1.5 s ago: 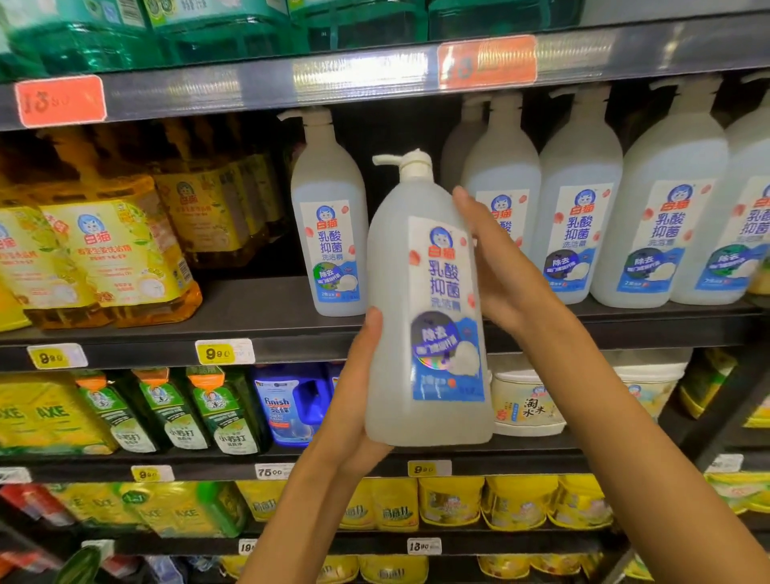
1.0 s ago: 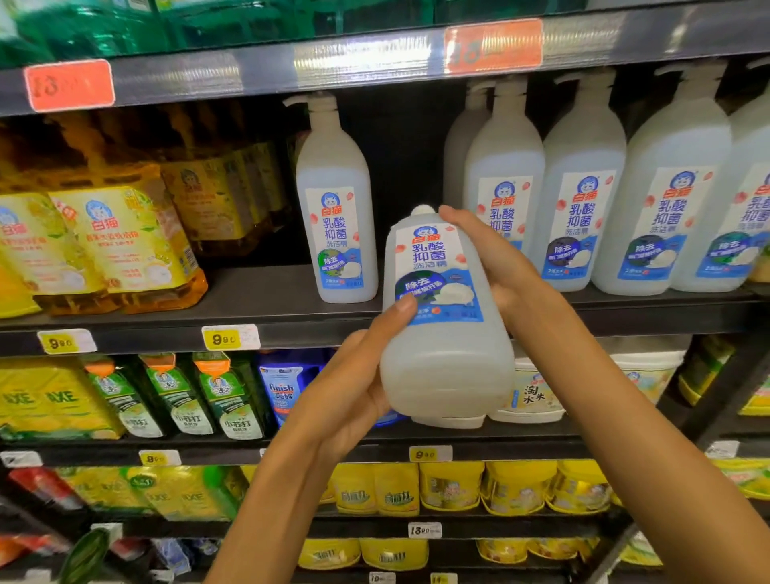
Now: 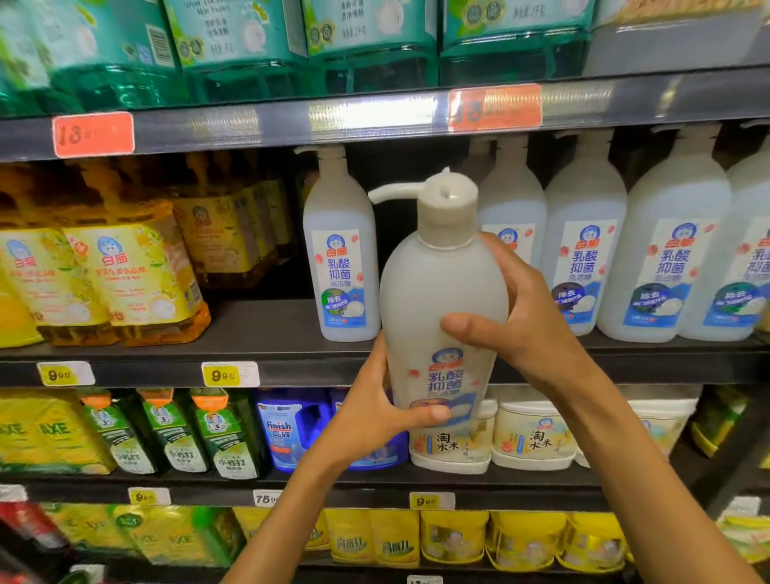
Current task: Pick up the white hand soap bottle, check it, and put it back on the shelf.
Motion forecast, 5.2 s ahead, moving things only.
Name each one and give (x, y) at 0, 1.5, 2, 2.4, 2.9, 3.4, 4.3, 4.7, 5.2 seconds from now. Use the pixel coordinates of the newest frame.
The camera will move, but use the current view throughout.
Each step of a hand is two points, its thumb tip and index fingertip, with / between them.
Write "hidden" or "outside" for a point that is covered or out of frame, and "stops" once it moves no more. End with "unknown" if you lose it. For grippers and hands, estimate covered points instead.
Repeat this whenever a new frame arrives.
white pump soap bottle: (442, 315) (415, 251) stops
white pump soap bottle: (513, 229) (513, 229) (513, 229) (513, 229) (513, 229) (522, 251) (598, 309) (592, 313) (558, 322)
left hand: (447, 404)/(420, 337) (335, 249)/(333, 254) (334, 259)/(335, 258) (338, 259)/(338, 255) (478, 267)/(468, 227) (525, 285)/(476, 258) (594, 331)/(565, 328) (533, 344)/(541, 333) (480, 332)/(517, 354)
right hand: (442, 313)/(445, 233) (413, 217)/(429, 210) (420, 222)/(429, 212) (411, 226)/(438, 199) (499, 192)/(519, 204) (499, 206)/(524, 195) (578, 187)/(549, 185) (581, 213)/(563, 202) (573, 201)/(526, 218)

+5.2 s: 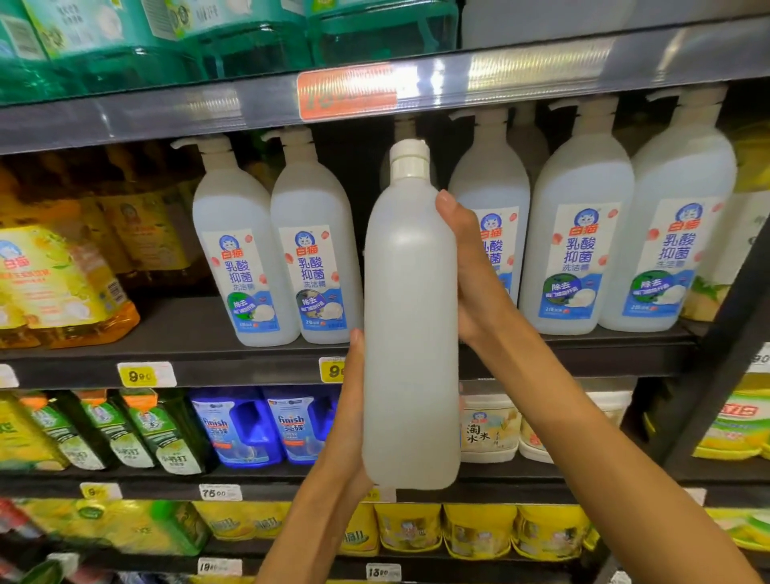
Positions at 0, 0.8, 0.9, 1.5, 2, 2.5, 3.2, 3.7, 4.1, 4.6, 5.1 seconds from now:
white pump soap bottle: (411, 328) (414, 312) (413, 314) (407, 304) (428, 301) (403, 292) (398, 250) (401, 251) (403, 246) (389, 239) (391, 241)
left hand: (364, 334)/(402, 357) (354, 325)/(396, 307) (363, 335)/(401, 319) (385, 360)/(412, 320) (355, 327)/(392, 336) (388, 338)/(394, 326) (389, 298)/(386, 285) (404, 311)/(381, 296) (406, 316)/(375, 299) (404, 350)/(369, 312) (420, 324)/(391, 275)
right hand: (427, 196)/(392, 215) (423, 211)/(403, 229) (417, 211)/(397, 225) (414, 213)/(395, 235) (428, 248)/(417, 228) (409, 236)/(406, 228) (395, 205)/(406, 192) (392, 233)/(413, 204) (397, 226)/(428, 192) (394, 230)/(412, 204) (398, 214)/(424, 183)

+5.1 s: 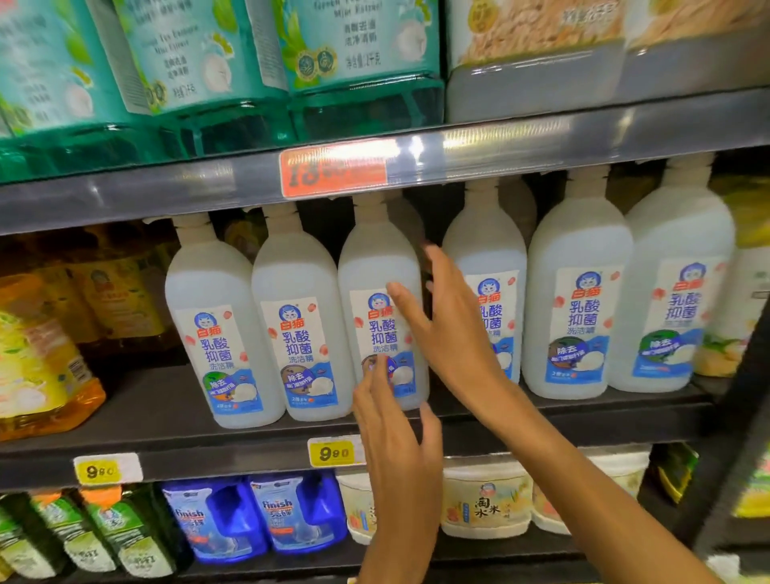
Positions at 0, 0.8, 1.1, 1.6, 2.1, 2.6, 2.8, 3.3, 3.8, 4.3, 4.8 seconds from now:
white pump soap bottle: (485, 295) (476, 306) (481, 315) (504, 343) (528, 391) (506, 425) (518, 444) (546, 465) (615, 484) (566, 424) (590, 429)
left hand: (420, 399)/(386, 347) (498, 374)/(432, 329) (491, 399)/(434, 349) (525, 433)/(459, 377) (499, 468)/(498, 428) (442, 446)/(496, 435) (489, 489)/(520, 469) (495, 484)/(557, 461) (586, 514)/(633, 436) (672, 572)/(529, 416) (641, 582)/(609, 486)
right hand: (391, 283)/(416, 247) (442, 230)/(498, 253) (461, 253)/(483, 237) (514, 290)/(518, 252) (645, 315)/(513, 269) (555, 287)/(512, 276) (580, 299)/(499, 288) (539, 294)/(517, 321) (567, 347)/(599, 382) (607, 333)/(538, 304) (629, 292)/(549, 302)

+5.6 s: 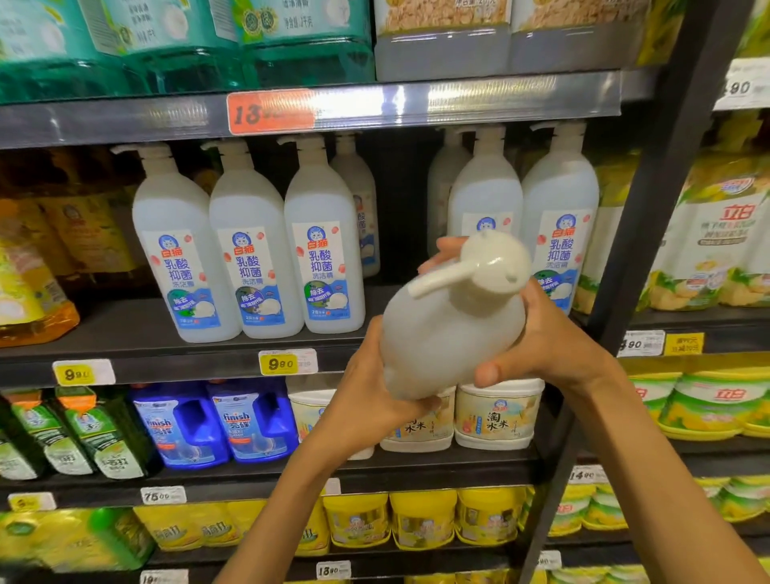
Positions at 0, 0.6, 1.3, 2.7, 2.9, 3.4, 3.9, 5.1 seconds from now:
white pump soap bottle: (455, 319) (446, 337) (443, 335) (432, 276) (433, 280) (426, 294) (407, 253) (394, 236)
left hand: (446, 403)/(416, 324) (421, 367)/(428, 352) (403, 307)/(452, 315) (388, 338)/(408, 322) (367, 330)/(403, 315) (433, 342)/(409, 310) (415, 297)/(389, 270) (405, 323)/(364, 286)
right hand: (464, 343)/(439, 237) (471, 255)/(447, 253) (430, 260)/(421, 280) (437, 235)/(467, 180) (448, 224)/(435, 204) (404, 252)/(448, 219) (391, 223)/(430, 180) (395, 221)/(424, 185)

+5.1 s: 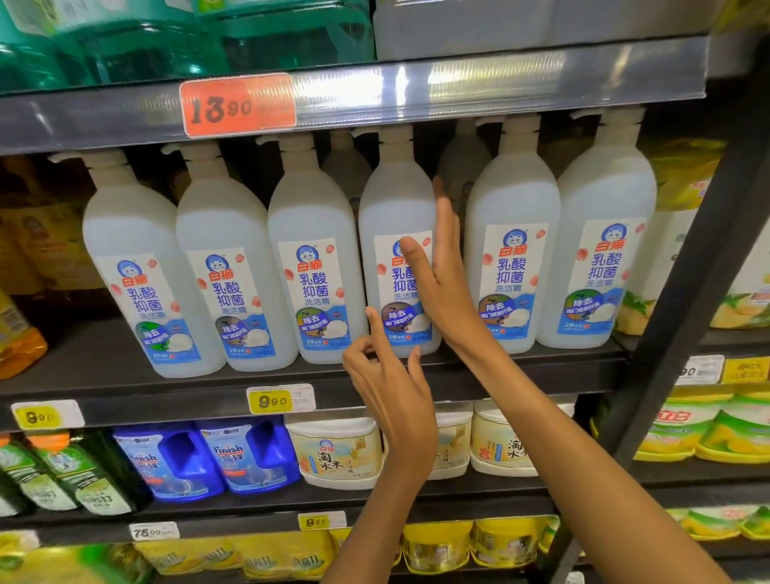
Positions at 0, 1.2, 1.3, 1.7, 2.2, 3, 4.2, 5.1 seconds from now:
white pump soap bottle: (511, 244) (536, 267) (540, 270) (581, 330) (598, 395) (546, 408) (541, 401) (567, 391)
left hand: (415, 350)/(366, 310) (512, 327)/(461, 294) (520, 335)/(469, 297) (555, 380)/(516, 345) (503, 417)/(548, 403) (468, 418)/(503, 392) (466, 396)/(501, 400) (542, 465)/(506, 386)
right hand: (402, 235)/(436, 189) (515, 226)/(552, 170) (522, 229)/(557, 176) (618, 218)/(583, 211) (660, 227)/(588, 217) (575, 272)/(543, 265) (595, 252)/(546, 261) (633, 294)/(574, 250)

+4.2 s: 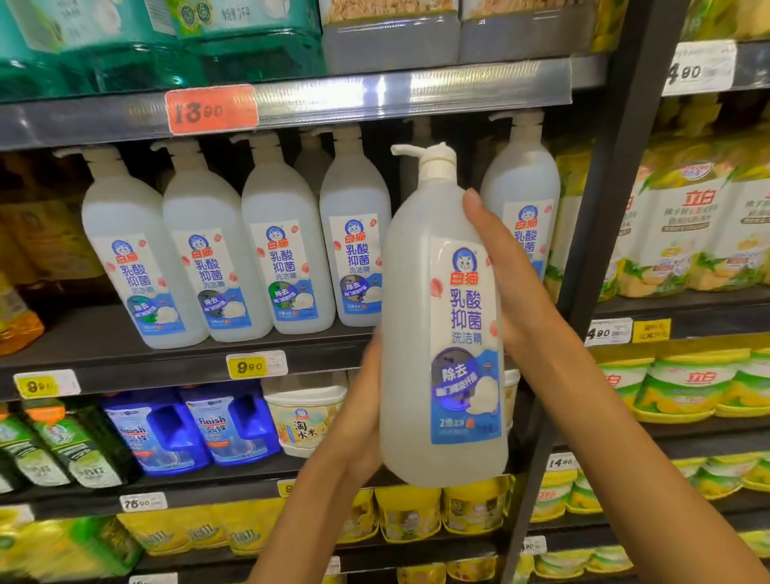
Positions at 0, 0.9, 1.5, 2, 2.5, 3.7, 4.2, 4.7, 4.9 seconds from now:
white pump soap bottle: (443, 328) (455, 315) (450, 305) (437, 251) (441, 236) (431, 226) stops
white pump soap bottle: (522, 217) (522, 217) (522, 217) (522, 217) (522, 217) (522, 217) (520, 220) (520, 284) (523, 288)
left hand: (398, 337)/(432, 346) (444, 376)/(428, 327) (438, 371)/(424, 329) (426, 292)/(420, 271) (437, 278)/(413, 254) (472, 304)/(457, 262) (510, 316)/(480, 271) (550, 346)/(488, 295) (539, 355)/(496, 309)
right hand: (468, 211)/(437, 220) (476, 232)/(467, 215) (437, 249)/(469, 203) (432, 186)/(449, 166) (440, 187)/(455, 163) (496, 171)/(550, 134) (484, 198)/(551, 148) (492, 251)/(548, 174) (510, 231)/(548, 166)

